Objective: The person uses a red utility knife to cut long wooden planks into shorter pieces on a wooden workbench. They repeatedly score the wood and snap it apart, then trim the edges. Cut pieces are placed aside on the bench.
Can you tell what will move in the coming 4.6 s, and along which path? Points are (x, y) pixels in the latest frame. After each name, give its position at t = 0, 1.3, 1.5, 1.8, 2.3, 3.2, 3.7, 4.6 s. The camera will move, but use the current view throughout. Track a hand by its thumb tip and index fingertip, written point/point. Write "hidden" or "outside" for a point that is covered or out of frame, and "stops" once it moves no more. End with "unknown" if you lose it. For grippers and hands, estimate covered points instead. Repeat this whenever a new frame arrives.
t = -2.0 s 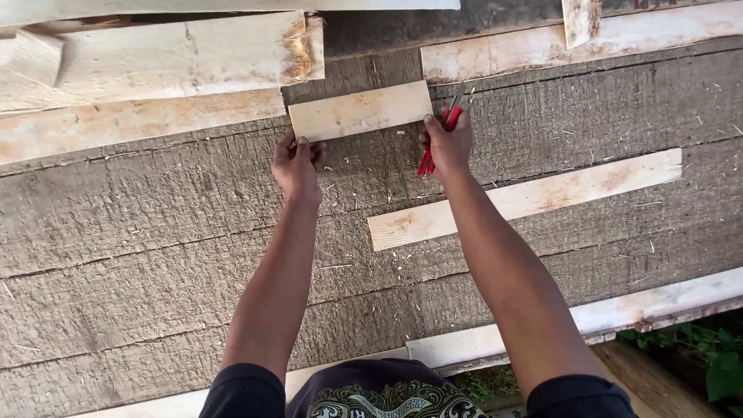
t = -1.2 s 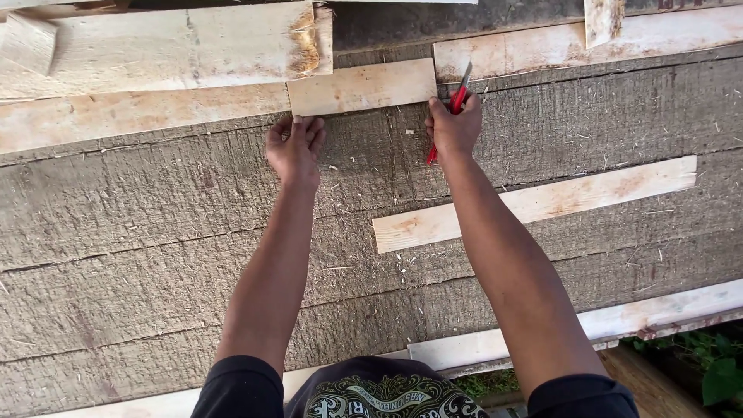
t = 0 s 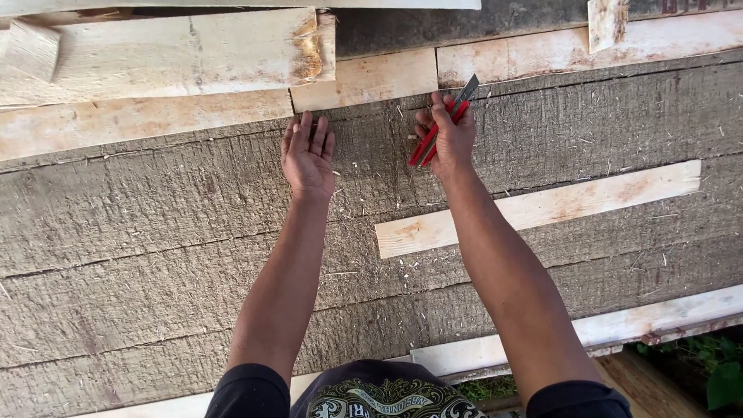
red utility knife: (450, 117) (450, 118) (451, 117) (455, 112) (452, 107) (365, 124) (348, 62) (319, 141)
short wooden strip: (365, 80) (364, 80) (364, 79) (367, 80) (371, 83) (300, 182) stops
wide wooden sheet with brown knot: (159, 57) (159, 57) (159, 57) (159, 57) (159, 57) (159, 57) outside (51, 44)
left hand: (297, 125)/(296, 119) (297, 131)/(291, 122) (295, 131)/(290, 123) (296, 130)/(290, 124) (295, 127)/(291, 122) (177, 129)/(176, 144) (146, 66)/(143, 76) (275, 115)/(279, 89)
right hand: (433, 105)/(446, 99) (435, 106)/(448, 101) (438, 104)/(450, 99) (442, 95)/(455, 94) (435, 86)/(448, 88) (347, 94)/(355, 101) (326, 42)/(339, 41) (301, 137)/(313, 135)

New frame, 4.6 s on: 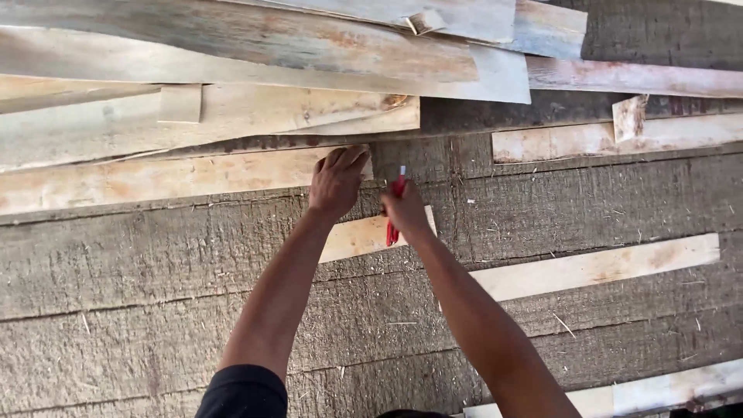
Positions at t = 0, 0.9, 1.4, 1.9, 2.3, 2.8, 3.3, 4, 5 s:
red utility knife: (396, 200) (376, 176) (375, 172) (378, 189) (386, 211) (378, 176) (379, 198) (379, 179) (383, 217)
right hand: (381, 196)/(389, 194) (366, 177)/(378, 173) (360, 175)/(376, 175) (367, 195)/(379, 194) (372, 215)/(384, 209) (368, 174)/(380, 172) (366, 200)/(378, 202) (366, 181)/(378, 178) (372, 219)/(381, 217)

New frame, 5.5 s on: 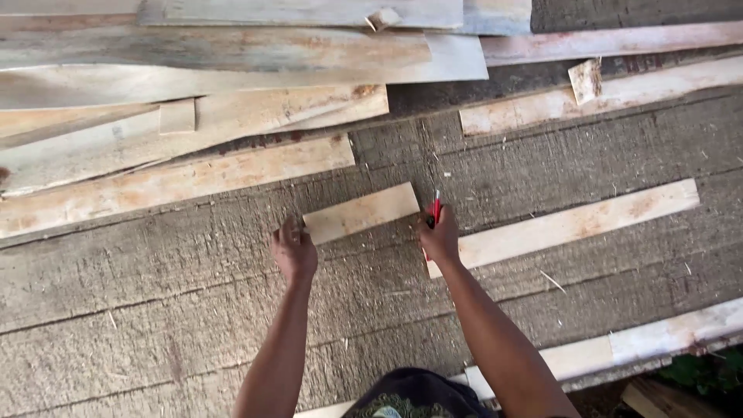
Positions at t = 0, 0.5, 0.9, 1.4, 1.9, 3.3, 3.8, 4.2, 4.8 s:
red utility knife: (435, 215) (446, 235) (422, 225) (481, 243) (456, 234) (506, 173) (501, 170) stops
short wooden strip: (361, 212) (375, 217) (361, 224) (326, 261) stops
long narrow wooden strip: (564, 226) (564, 226) (564, 226) (564, 226) (561, 229) (512, 153) (504, 149) stops
left hand: (303, 233)/(293, 218) (363, 263)/(334, 225) (362, 251)/(349, 214) (416, 278)/(406, 236) (443, 288)/(428, 253) (378, 191)/(366, 179) (365, 190)/(358, 184) (364, 191)/(359, 185) (358, 193)/(354, 188)
right hand: (421, 220)/(429, 214) (433, 247)/(437, 231) (415, 244)/(410, 221) (483, 252)/(479, 228) (456, 246)/(456, 231) (487, 165)/(500, 166) (481, 164)/(495, 165) stops

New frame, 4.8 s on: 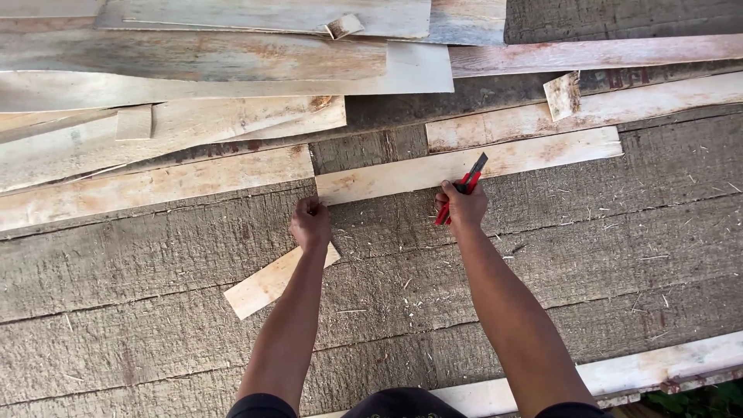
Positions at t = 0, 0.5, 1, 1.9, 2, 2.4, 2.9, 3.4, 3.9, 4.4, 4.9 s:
red utility knife: (463, 187) (465, 188) (449, 181) (434, 174) (433, 175) (434, 179) (440, 198) (445, 188) (434, 173) (433, 174) (440, 200)
left hand: (321, 206)/(318, 201) (322, 206)/(317, 201) (407, 196)/(404, 163) (416, 191)/(416, 163) stops
right hand: (442, 181)/(458, 183) (443, 182)/(457, 183) (438, 183)/(444, 187) (431, 184)/(437, 184) (430, 185)/(437, 184) (429, 192)/(434, 193) (432, 217)/(442, 207) (436, 197)/(440, 198) (431, 186)/(436, 187) (432, 189)/(439, 185) (436, 216)/(444, 207)

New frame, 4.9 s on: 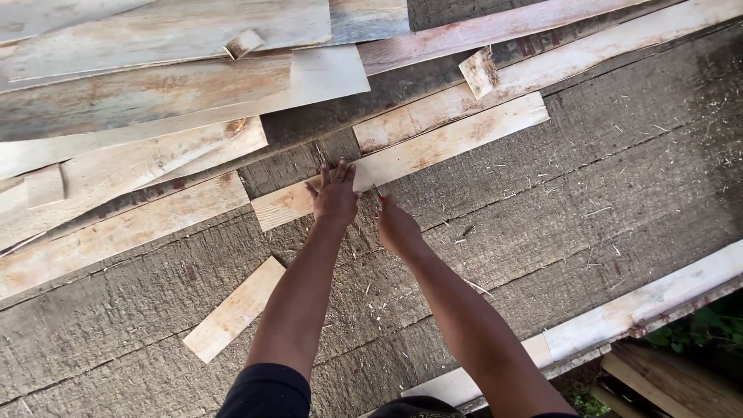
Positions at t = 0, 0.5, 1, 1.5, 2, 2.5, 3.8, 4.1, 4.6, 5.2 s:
red utility knife: (381, 200) (384, 190) (373, 172) (371, 175) (379, 204) (387, 248) (412, 326) (414, 319) (407, 301) (409, 298)
long narrow wooden strip: (402, 159) (403, 158) (406, 157) (405, 158) (404, 168) (416, 211) (422, 256) (420, 259) (425, 264) (417, 257)
left hand: (359, 194)/(352, 167) (359, 194)/(354, 167) (359, 194)/(354, 167) (358, 196)/(353, 168) (355, 199)/(355, 171) (356, 231)/(363, 205) (369, 297)/(364, 290) (365, 292)/(365, 285) (375, 299)/(371, 277) (372, 295)/(365, 266)
right hand: (379, 216)/(387, 206) (379, 201)/(387, 197) (373, 185)/(381, 183) (375, 191)/(381, 188) (378, 228)/(387, 210) (379, 273)/(391, 254) (404, 340)/(412, 338) (408, 332)/(415, 330) (407, 312)/(410, 311) (405, 310)/(409, 306)

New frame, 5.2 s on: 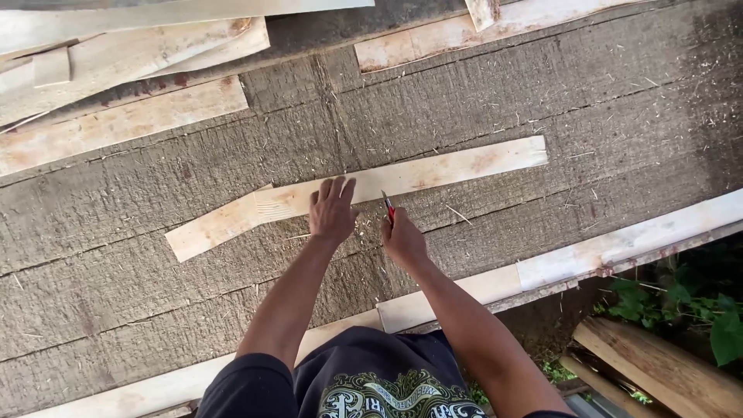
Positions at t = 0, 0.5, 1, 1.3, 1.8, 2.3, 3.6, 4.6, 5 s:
red utility knife: (390, 212) (376, 191) (375, 190) (375, 191) (374, 188) (374, 188) (382, 219) (374, 184) (373, 183)
right hand: (385, 222)/(389, 221) (369, 201)/(377, 201) (368, 201)/(377, 201) (368, 203)/(377, 202) (368, 201)/(376, 201) (371, 202)/(379, 201) (376, 238)/(386, 229) (370, 194)/(377, 193) (370, 195)/(377, 193)

